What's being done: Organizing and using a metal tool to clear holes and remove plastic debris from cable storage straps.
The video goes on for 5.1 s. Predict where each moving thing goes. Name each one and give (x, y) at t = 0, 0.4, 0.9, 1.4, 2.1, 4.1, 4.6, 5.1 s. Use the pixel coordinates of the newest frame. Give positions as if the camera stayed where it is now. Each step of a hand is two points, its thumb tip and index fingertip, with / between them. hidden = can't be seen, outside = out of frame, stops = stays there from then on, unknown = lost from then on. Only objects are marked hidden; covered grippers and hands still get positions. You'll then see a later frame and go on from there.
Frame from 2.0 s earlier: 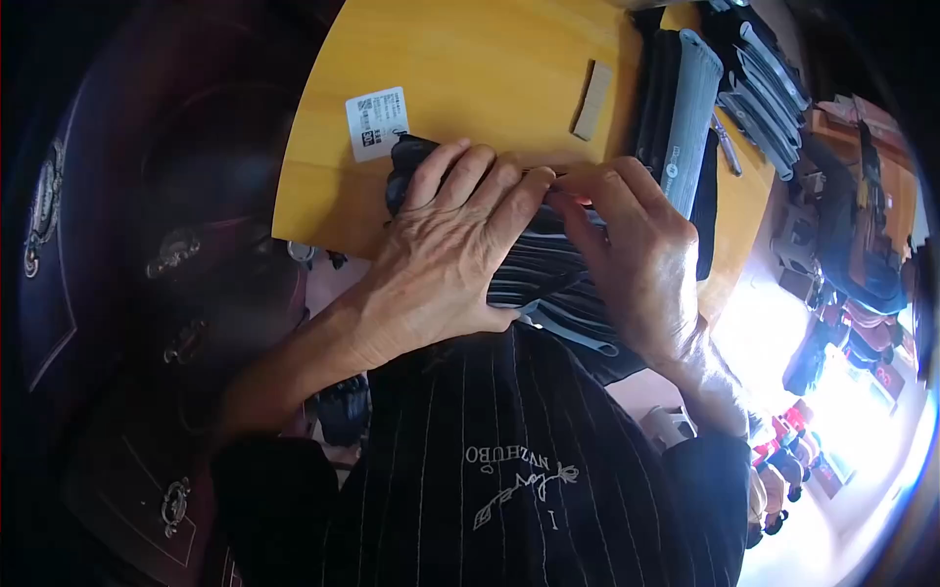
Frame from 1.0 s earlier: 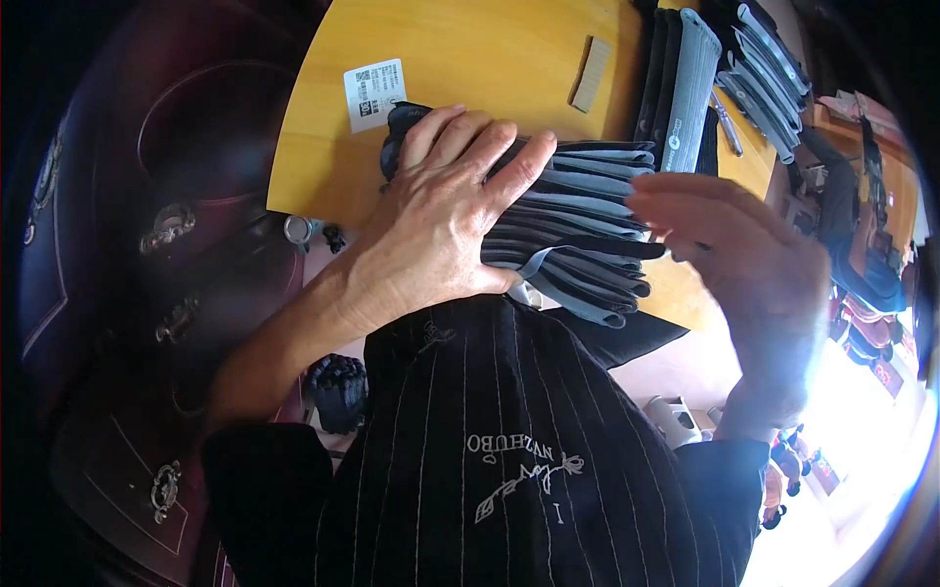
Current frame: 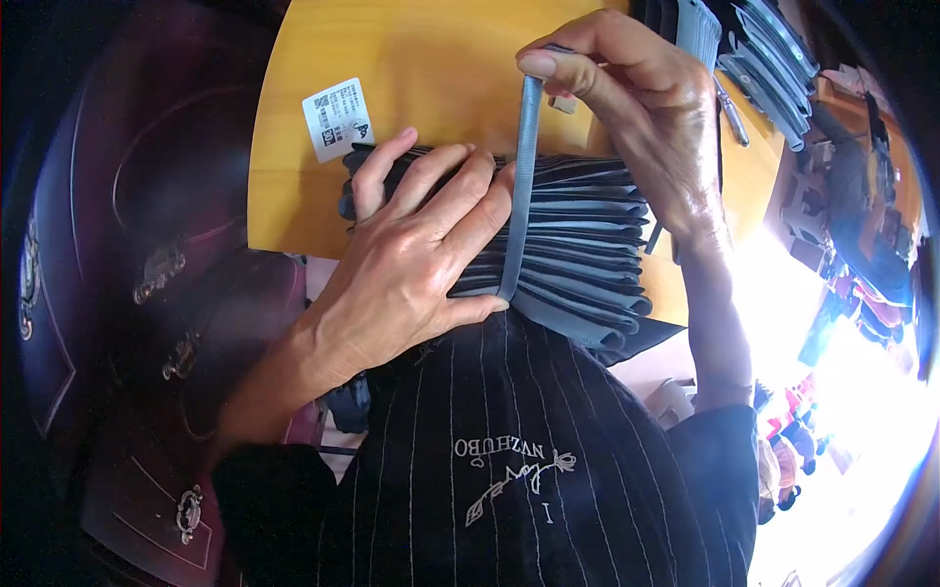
thick bundle of grey cable straps: (511, 235) (508, 234) (505, 234) (499, 237) (489, 326) (477, 276) (423, 253) (428, 234)
single grey tie strap: (523, 191) (513, 185) (498, 215) (498, 228) (485, 307) (517, 300) (461, 244) (451, 217)
left hand: (485, 302)/(513, 182) (482, 304)/(508, 179) (473, 301)/(501, 176) (462, 307)/(522, 154) (474, 337)/(489, 317) (468, 320)/(468, 209) (431, 228)/(392, 138) (364, 237)/(287, 216)
right hand: (538, 79)/(532, 63) (512, 82)/(517, 92) (483, 122)/(490, 128) (476, 131)/(486, 138) (492, 264)/(522, 254) (465, 387)/(597, 221) (461, 319)/(506, 171) (477, 272)/(514, 154)

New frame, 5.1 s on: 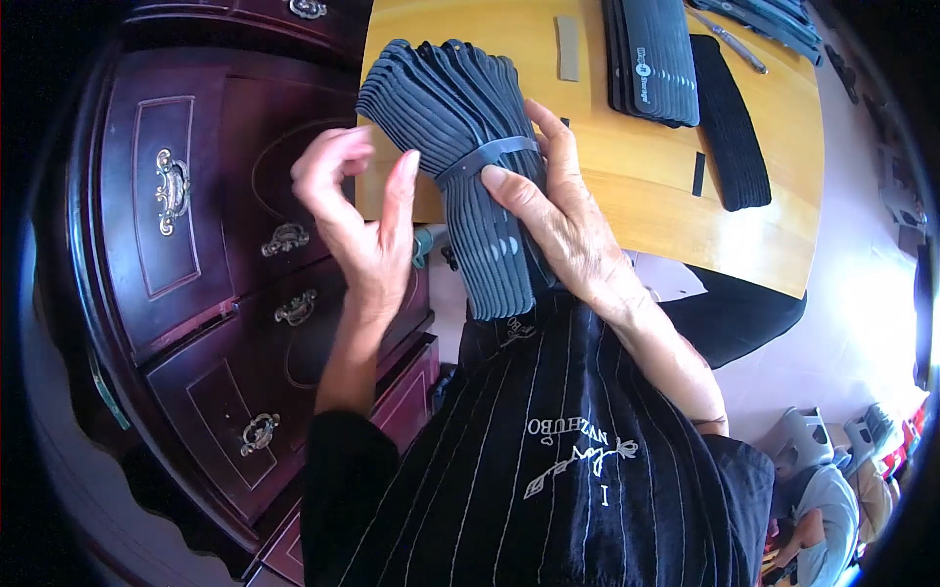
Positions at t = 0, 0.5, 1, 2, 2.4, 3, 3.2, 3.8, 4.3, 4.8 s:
thick bundle of grey cable straps: (470, 169) (465, 168) (467, 168) (419, 215) (389, 220) (441, 251) (460, 248) (489, 242) (460, 146) outside
single grey tie strap: (485, 156) (484, 149) (493, 145) (410, 218) (391, 226) (469, 276) (493, 283) (514, 297) (503, 222) outside
left hand: (411, 155)/(359, 134) (461, 175)/(456, 149) (467, 166)/(451, 150) (334, 119)/(329, 124) (291, 217)/(267, 214) (449, 295)/(428, 228) (474, 299)/(444, 220) (505, 307)/(477, 206) (469, 239)/(429, 120) outside
right hand: (492, 174)/(537, 115) (484, 176)/(509, 128) (484, 179)/(513, 126) (442, 208)/(455, 162) (423, 246)/(446, 158) (471, 304)/(485, 167) (506, 312)/(501, 224) (509, 278)/(513, 181) (495, 310)/(587, 62) unknown

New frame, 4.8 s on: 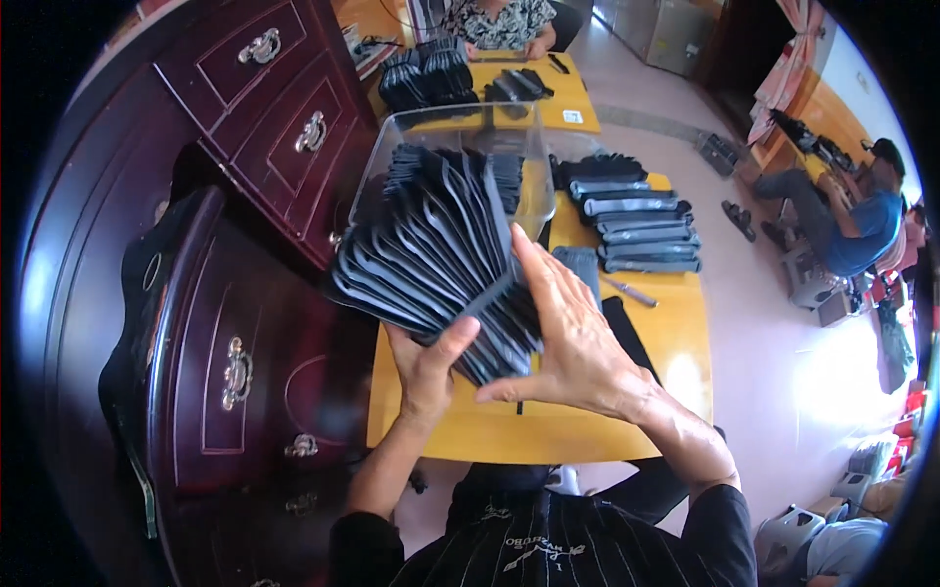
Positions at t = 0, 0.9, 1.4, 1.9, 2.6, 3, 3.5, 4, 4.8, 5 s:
thick bundle of grey cable straps: (445, 264) (466, 106) (475, 102) (470, 77) (451, 132) (446, 130) (457, 128) stops
single grey tie strap: (489, 295) (470, 103) (478, 98) (480, 71) hidden hidden hidden hidden hidden hidden
stack of grey logo straps: (579, 271) (579, 271) (579, 271) (579, 271) (579, 271) (579, 271) (579, 271) (570, 300) (558, 308) (547, 306)
stack of black straps: (629, 335) (629, 335) (629, 335) (629, 335) (629, 335) (629, 335) (629, 335) (625, 346) (616, 356) (602, 369)
clear plastic bin: (458, 158) (450, 177) (450, 179) (446, 176) (447, 178) (460, 184) stops
left hand: (469, 322)/(413, 266) (484, 238)/(473, 198) (475, 238)/(476, 206) (471, 239)/(477, 206) (477, 241)/(478, 208) (472, 228)/(478, 200) (532, 288)/(518, 247) (578, 301)/(533, 287) (554, 300)/(558, 305) (530, 297)/(548, 305)
right hand: (488, 397)/(527, 229) (504, 122)/(457, 68) (506, 117)/(478, 63) (504, 102)/(492, 30) (476, 154)/(440, 120) (466, 129)/(453, 92) (638, 340)/(648, 327) (624, 360)/(644, 338) (621, 366)/(637, 332) (595, 317)/(612, 286)

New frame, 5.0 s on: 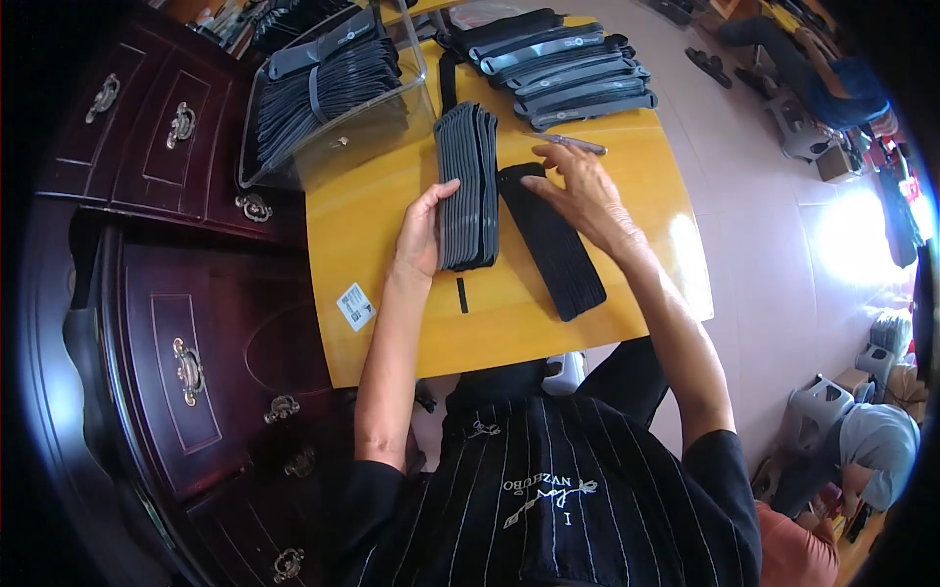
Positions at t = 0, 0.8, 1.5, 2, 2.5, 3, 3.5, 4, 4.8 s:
stack of grey logo straps: (467, 186) (474, 189) (427, 185) (400, 188) (427, 196) (438, 257) (360, 288) (360, 315) (352, 223)
stack of black straps: (552, 242) (569, 196) (627, 175) (603, 195) stops
left hand: (445, 182)/(472, 185) (458, 187)/(475, 185) (402, 183)/(433, 185) (379, 187)/(433, 183) (410, 195)/(441, 196) (394, 272)/(436, 238) (345, 309)/(377, 278) (357, 330)/(370, 275) (344, 224)/(354, 213)
right hand: (527, 183)/(542, 145) (531, 164)/(537, 157) (596, 143)/(601, 129) (481, 133)/(480, 165) (442, 124)/(445, 131) (440, 109)/(444, 123) (443, 149)/(456, 139) (373, 309)/(383, 262) (398, 210)/(419, 197)

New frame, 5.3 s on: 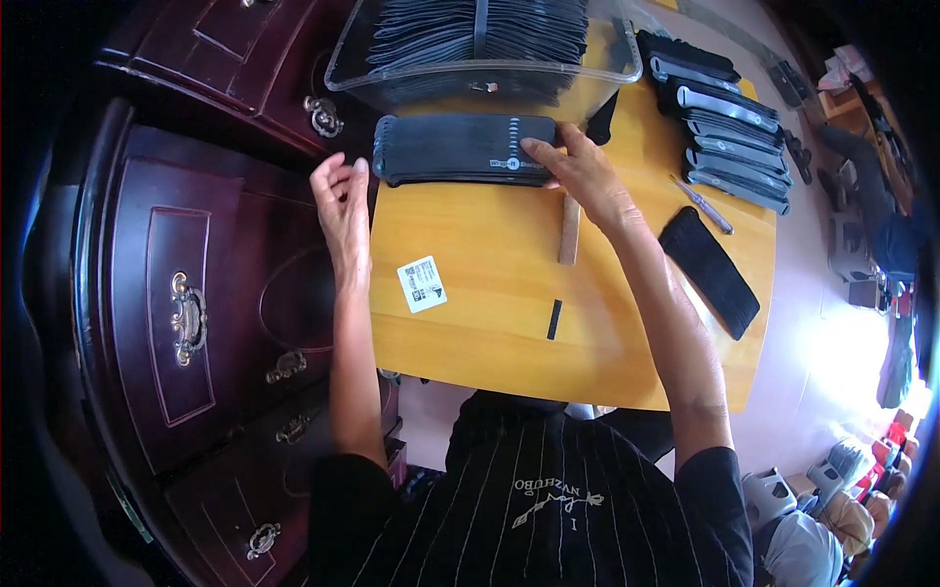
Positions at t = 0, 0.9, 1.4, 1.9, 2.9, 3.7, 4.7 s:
stack of grey logo straps: (466, 150) (455, 150) (453, 144) (466, 175) stops
stack of black straps: (711, 271) (711, 271) (711, 271) (705, 277) (465, 151) (461, 143) (476, 147)
clear plastic bin: (482, 51) (478, 27) stops
left hand: (363, 161)/(344, 155) (393, 126)/(371, 111) (381, 123)/(368, 108) (507, 214)/(493, 175) (378, 150)/(372, 144) (383, 137)/(367, 127) (387, 141)/(363, 123)
right hand: (525, 141)/(540, 140) (600, 96)/(608, 90) (655, 144)/(678, 96) (722, 315)/(743, 291) (559, 146)/(566, 135) (557, 138)/(559, 139) (583, 163)/(584, 147)

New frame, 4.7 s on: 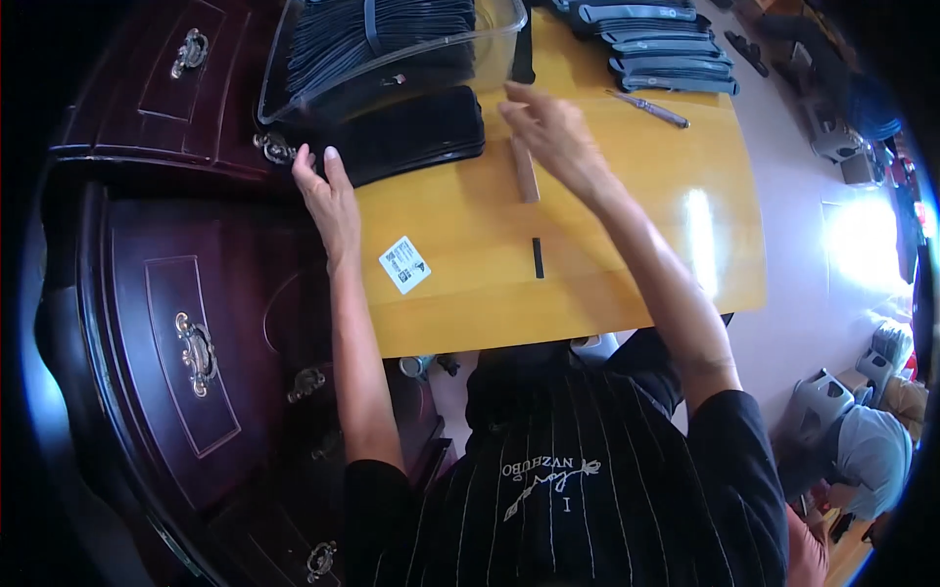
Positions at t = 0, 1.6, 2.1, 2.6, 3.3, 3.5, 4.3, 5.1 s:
thin stack of grey straps: (633, 10) (633, 10) (633, 10) (633, 10) (603, 1) (597, 12) (597, 11) (580, 1)
left hand: (330, 153)/(307, 146) (572, 160)/(564, 129) (611, 126)/(607, 102) (635, 90)/(638, 74) outside (676, 9)/outside (678, 13)/(661, 7) outside/(641, 2)

